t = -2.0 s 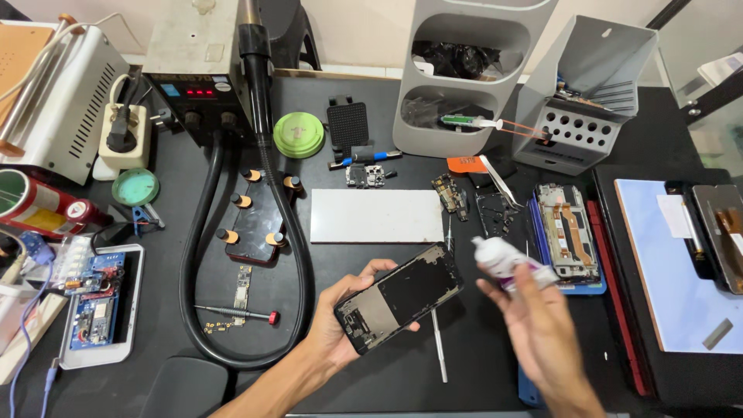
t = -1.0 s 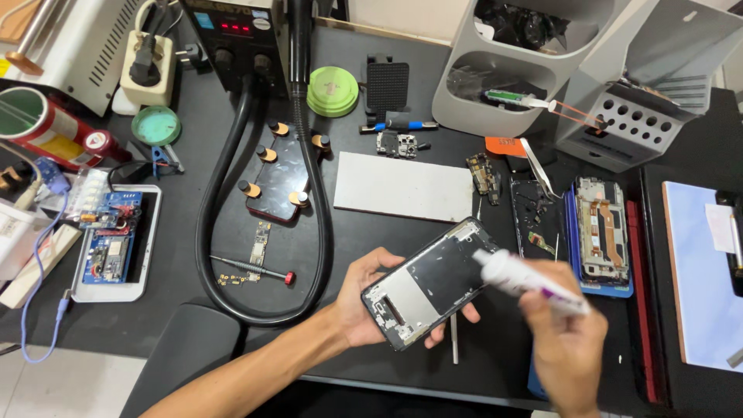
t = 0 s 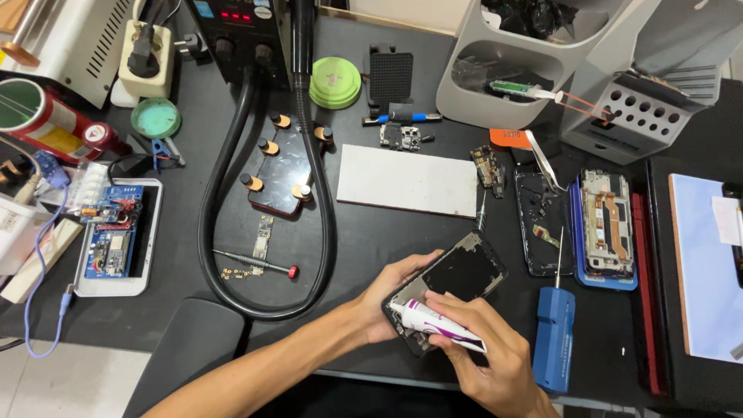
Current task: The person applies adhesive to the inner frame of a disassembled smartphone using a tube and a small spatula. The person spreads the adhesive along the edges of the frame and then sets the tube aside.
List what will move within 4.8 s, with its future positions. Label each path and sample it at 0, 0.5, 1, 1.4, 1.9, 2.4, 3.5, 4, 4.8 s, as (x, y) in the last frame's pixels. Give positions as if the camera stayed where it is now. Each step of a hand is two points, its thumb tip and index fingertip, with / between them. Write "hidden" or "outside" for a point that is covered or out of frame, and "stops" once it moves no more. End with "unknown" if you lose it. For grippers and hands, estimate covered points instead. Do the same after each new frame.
white and purple adhesive tube: (439, 325) (437, 328) (438, 328) (440, 331) (440, 336) (441, 340) (441, 339) (448, 336) (454, 331)
right hand: (430, 336)/(435, 303) (425, 338)/(432, 303) (425, 338)/(432, 303) (429, 338)/(438, 307) (425, 347)/(436, 313) (427, 348)/(438, 316) (428, 347)/(438, 316) (434, 343)/(442, 312) (441, 338)/(452, 309)

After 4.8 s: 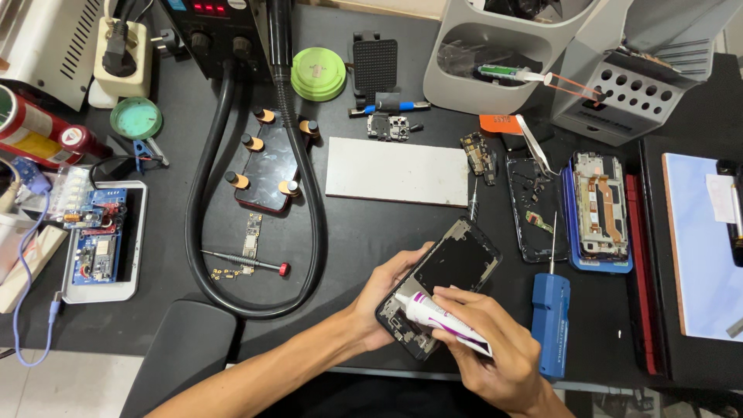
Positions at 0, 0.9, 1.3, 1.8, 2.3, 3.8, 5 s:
black smartphone inner frame: (439, 286) (439, 288) (438, 306) (440, 314) (440, 316) (439, 317) (436, 301)
white and purple adhesive tube: (445, 322) (457, 313) (531, 270) (524, 274) (517, 271) (509, 271) (440, 333)
left hand: (422, 251)/(448, 261) (422, 250)/(453, 263) (420, 263)/(477, 285) (426, 268)/(482, 285) (427, 269)/(481, 291) (428, 272)/(482, 297) (416, 260)/(453, 283)
right hand: (432, 329)/(442, 299) (447, 317)/(459, 290) (524, 274)/(530, 251) (519, 277)/(532, 254) (512, 274)/(526, 251) (502, 275)/(518, 252) (433, 338)/(439, 313)

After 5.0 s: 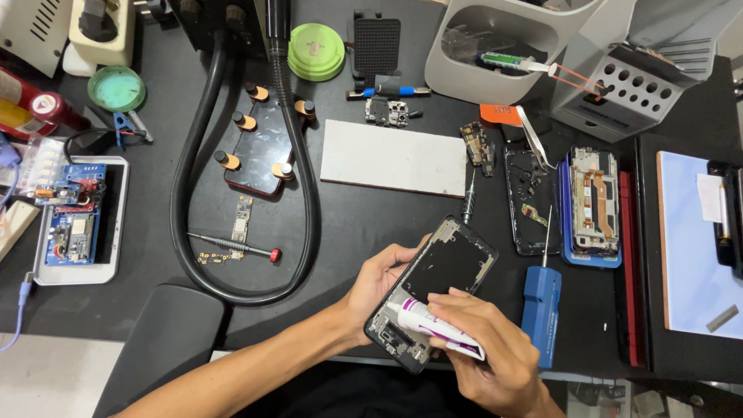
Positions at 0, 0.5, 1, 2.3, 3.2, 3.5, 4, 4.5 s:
white and purple adhesive tube: (438, 326) (438, 326) (443, 322) (473, 288) (467, 293) (467, 293) (462, 299) (460, 300)
left hand: (412, 250)/(449, 274) (413, 249)/(450, 274) (413, 250)/(452, 276) (418, 253)/(460, 284) stops
right hand: (429, 331)/(438, 306) (427, 330)/(437, 306) (432, 325)/(443, 302) (469, 294)/(480, 271) (463, 298)/(474, 276) (464, 297)/(475, 277) (460, 301)/(471, 281) (456, 301)/(468, 282)

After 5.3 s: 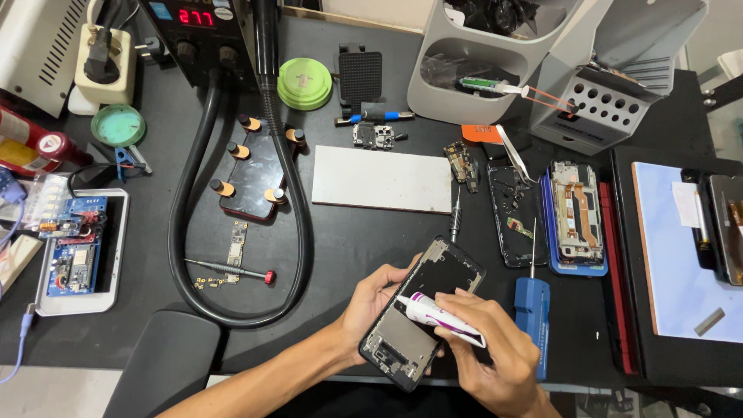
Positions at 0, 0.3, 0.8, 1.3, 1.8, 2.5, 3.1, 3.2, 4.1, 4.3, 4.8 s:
black smartphone inner frame: (423, 315) (421, 314) (422, 312) (422, 312) (421, 312) (422, 312) (419, 321) (420, 322) (418, 328) stops
white and purple adhesive tube: (441, 318) (441, 318) (439, 320) (438, 322) (436, 324) (436, 326) (524, 278) (511, 279) (484, 286) stops
left hand: (405, 271)/(447, 297) (404, 271)/(448, 297) (404, 270)/(447, 293) (403, 271)/(446, 296) (403, 271)/(445, 295) (401, 273)/(439, 296) (407, 276)/(460, 299) (409, 277)/(460, 303) (412, 279)/(461, 311) (413, 279)/(461, 311) (414, 278)/(466, 285)
right hand: (440, 321)/(447, 300) (437, 321)/(446, 302) (436, 323)/(445, 302) (433, 326)/(443, 305) (432, 328)/(441, 307) (428, 334)/(437, 310) (518, 282)/(529, 260) (507, 283)/(515, 261) (481, 288)/(491, 269) stops

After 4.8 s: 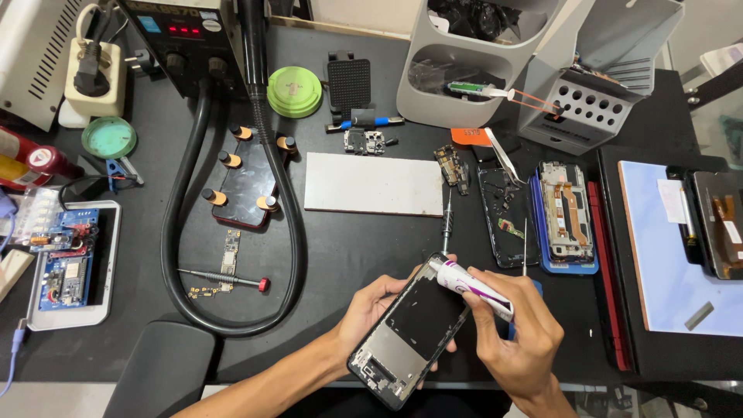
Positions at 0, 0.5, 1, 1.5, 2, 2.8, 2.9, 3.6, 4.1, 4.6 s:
white and purple adhesive tube: (471, 288) (471, 290) (469, 292) (467, 294) (465, 297) (464, 297) (464, 297) (462, 299) stops
left hand: (405, 280)/(456, 285) (404, 280)/(452, 268) (406, 280)/(457, 278) (406, 280)/(455, 281) (406, 281)/(456, 280) (403, 281)/(453, 279) (403, 280)/(449, 269) (401, 280)/(449, 269) (403, 281)/(453, 287) (403, 278)/(452, 268)
right hand: (469, 291)/(478, 271) (467, 293)/(478, 273) (465, 294)/(476, 276) (463, 297)/(473, 279) (460, 297)/(471, 279) (459, 298)/(471, 282) (458, 298)/(470, 282) (457, 299)/(466, 283) stops

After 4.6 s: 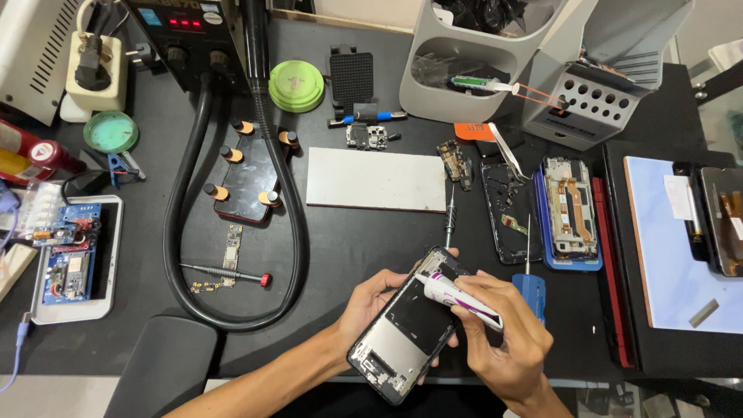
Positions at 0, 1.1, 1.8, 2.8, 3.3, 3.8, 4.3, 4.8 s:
white and purple adhesive tube: (460, 300) (456, 304) (453, 307) (452, 309) (450, 311) (448, 314) (447, 316) (575, 262)
left hand: (405, 274)/(454, 265) (402, 275)/(456, 277) (404, 274)/(458, 287) (406, 274)/(456, 295) (404, 276)/(447, 306) (404, 276)/(447, 306) (406, 277)/(448, 306) (405, 275)/(453, 262)
right hand: (456, 299)/(465, 283) (451, 305)/(463, 287) (450, 308)/(460, 290) (447, 310)/(458, 294) (445, 313)/(455, 295) (444, 314)/(454, 296) (443, 317)/(452, 299) (579, 263)/(582, 249)

